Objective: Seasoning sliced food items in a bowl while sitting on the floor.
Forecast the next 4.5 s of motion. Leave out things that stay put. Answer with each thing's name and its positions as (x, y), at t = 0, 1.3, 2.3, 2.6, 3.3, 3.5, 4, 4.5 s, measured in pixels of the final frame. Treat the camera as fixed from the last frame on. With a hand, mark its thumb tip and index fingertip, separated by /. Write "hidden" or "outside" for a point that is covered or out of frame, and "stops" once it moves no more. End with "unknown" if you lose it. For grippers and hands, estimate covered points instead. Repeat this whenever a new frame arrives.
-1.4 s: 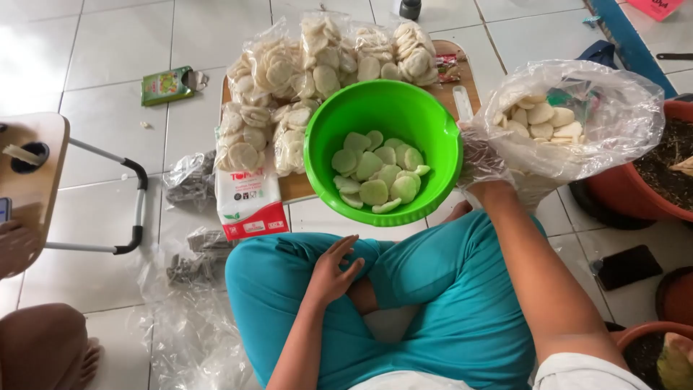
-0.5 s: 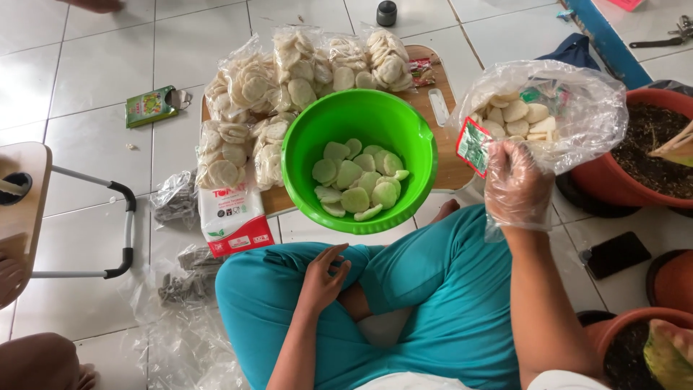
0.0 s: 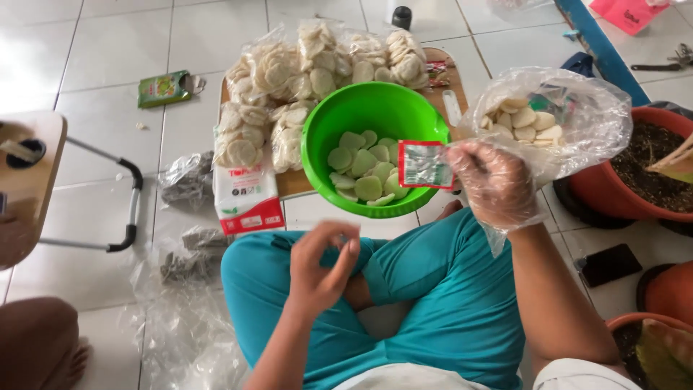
red and green seasoning sachet: (426, 165) (381, 176) (390, 164) (380, 163) (387, 164) (392, 159) (410, 143) (439, 134)
left hand: (360, 240)/(362, 230) (374, 172)/(372, 171) (371, 176)/(370, 166) (370, 174)/(371, 170) (372, 157)/(378, 153) (385, 151)/(390, 149) (400, 141)/(386, 149) (414, 142)/(411, 136)
right hand: (447, 149)/(452, 151) (392, 163)/(402, 155) (396, 161)/(406, 158) (397, 165)/(405, 151) (404, 154)/(383, 138) (400, 154)/(389, 150) (403, 162)/(410, 140) (409, 145)/(428, 133)

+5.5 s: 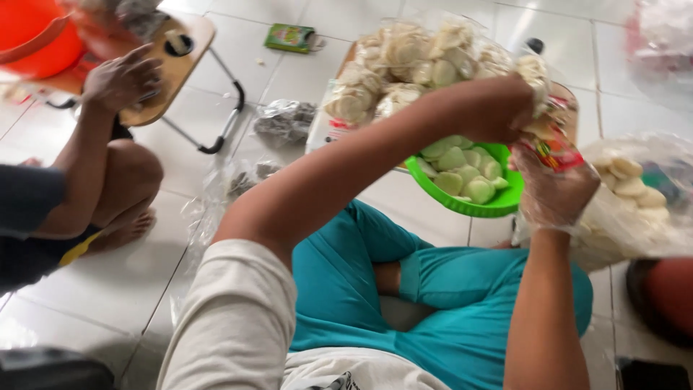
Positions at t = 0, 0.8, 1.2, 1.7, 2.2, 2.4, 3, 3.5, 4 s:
red and green seasoning sachet: (549, 145) (534, 154) (543, 148) (515, 120) (487, 85) (502, 90) (514, 128) (490, 91) (513, 162)
left hand: (524, 143)/(497, 135) (520, 136)/(511, 133) (515, 135)/(516, 125) (500, 111)/(497, 105) (467, 91)/(454, 90) (484, 94)/(469, 91) (503, 125)/(486, 130) (482, 93)/(465, 100) (492, 158)/(486, 169)
right hand: (513, 144)/(530, 145) (507, 154)/(529, 157) (512, 139)/(544, 150) (483, 121)/(505, 119) (473, 93)/(485, 89) (481, 103)/(494, 100) (504, 135)/(518, 135) (482, 95)/(490, 95) (509, 156)/(520, 158)

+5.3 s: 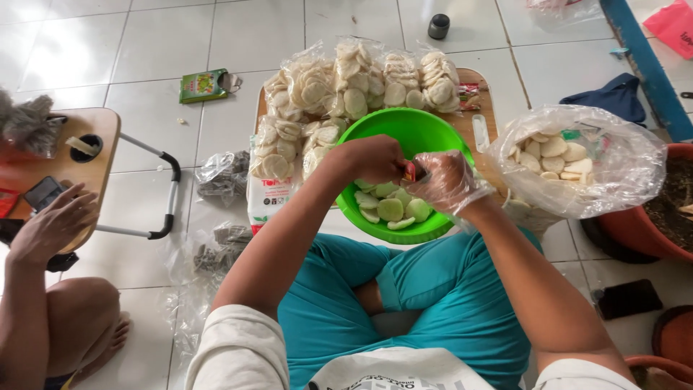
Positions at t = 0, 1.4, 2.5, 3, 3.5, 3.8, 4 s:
red and green seasoning sachet: (414, 171) (428, 191) (470, 137) (469, 136) hidden hidden hidden
left hand: (400, 172)/(400, 180) (354, 200)/(339, 224) (301, 283)/(310, 293) (301, 282)/(305, 299) (305, 281)/(309, 277) (310, 276)/(314, 276) (310, 277)/(314, 279)
right hand: (401, 175)/(418, 181) (450, 180)/(451, 181) (477, 142)/(482, 138) (474, 140)/(475, 137) (473, 143)/(470, 134) stops

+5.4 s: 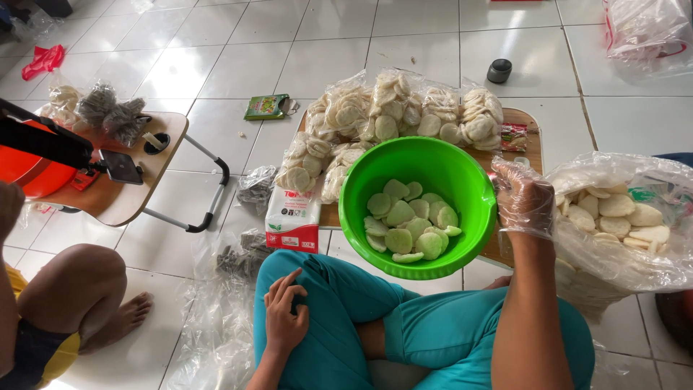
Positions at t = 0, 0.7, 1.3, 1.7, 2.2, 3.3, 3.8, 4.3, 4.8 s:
green plastic bowl with food slices: (418, 207) (418, 207) (418, 207) (418, 207) (418, 207) (418, 207) (419, 210) (412, 307) (375, 306)
left hand: (298, 306)/(306, 299) (302, 300)/(299, 312) (307, 301)/(302, 309) (308, 301)/(303, 309) (309, 301)/(303, 309) (309, 300)/(303, 311) (310, 298)/(309, 304) (351, 317)/(353, 280) (306, 298)/(308, 265)
right hand: (506, 181)/(495, 161) (469, 197)/(498, 191) (465, 212)/(502, 209) (466, 211)/(498, 209) (466, 211)/(492, 226) (468, 208)/(494, 215) (482, 220)/(492, 211) (488, 294)/(501, 283) (444, 309)/(464, 295)

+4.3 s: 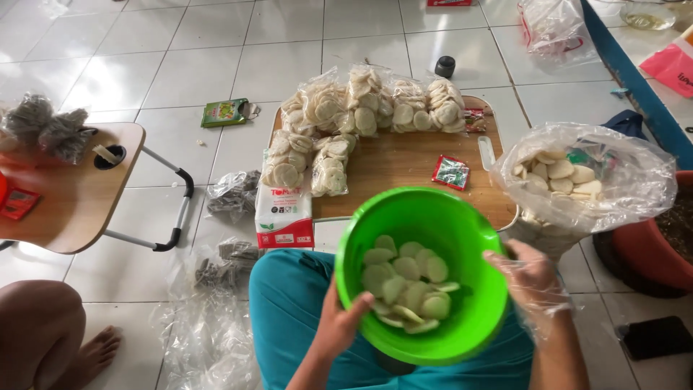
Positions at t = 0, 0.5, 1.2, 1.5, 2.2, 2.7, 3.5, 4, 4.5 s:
green plastic bowl with food slices: (422, 275) (387, 282) (399, 269) (393, 270) (398, 274) stops
left hand: (371, 293)/(362, 262) (323, 284)/(312, 256) (334, 269)/(317, 237) (329, 273)/(313, 236) (334, 276)/(318, 242) (337, 277)/(321, 241) stops
right hand: (486, 252)/(492, 242) (453, 270)/(462, 259) (470, 250)/(478, 241) (462, 253)/(458, 245) (465, 255)/(468, 245) (464, 258)/(475, 247) stops

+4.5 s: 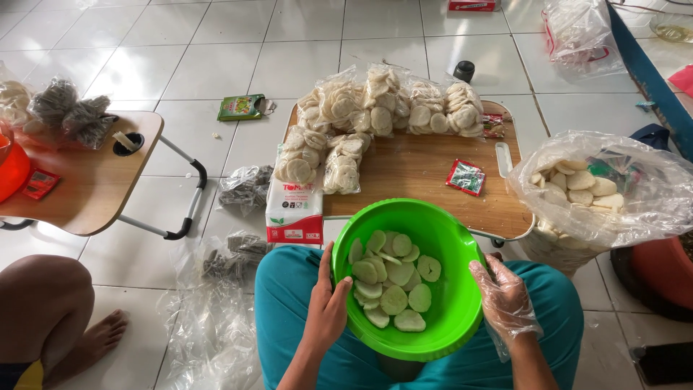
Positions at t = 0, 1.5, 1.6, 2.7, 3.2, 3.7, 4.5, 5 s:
green plastic bowl with food slices: (409, 278) (413, 279) (407, 278) (403, 261) (402, 257) (403, 261) (402, 274) (402, 279)
left hand: (346, 276)/(332, 242) (349, 278)/(333, 243) (342, 274)/(326, 238) (318, 265)/(330, 265) (314, 265)/(325, 268) (325, 258)/(334, 260) (327, 262)/(337, 266) (328, 267)/(339, 272)
right hand: (473, 265)/(487, 255) (477, 263)/(492, 255) (469, 267)/(483, 257) (489, 260)/(480, 252) (487, 262)/(492, 243) (489, 256)/(487, 238) (478, 265)/(487, 253) (477, 268)/(484, 257)

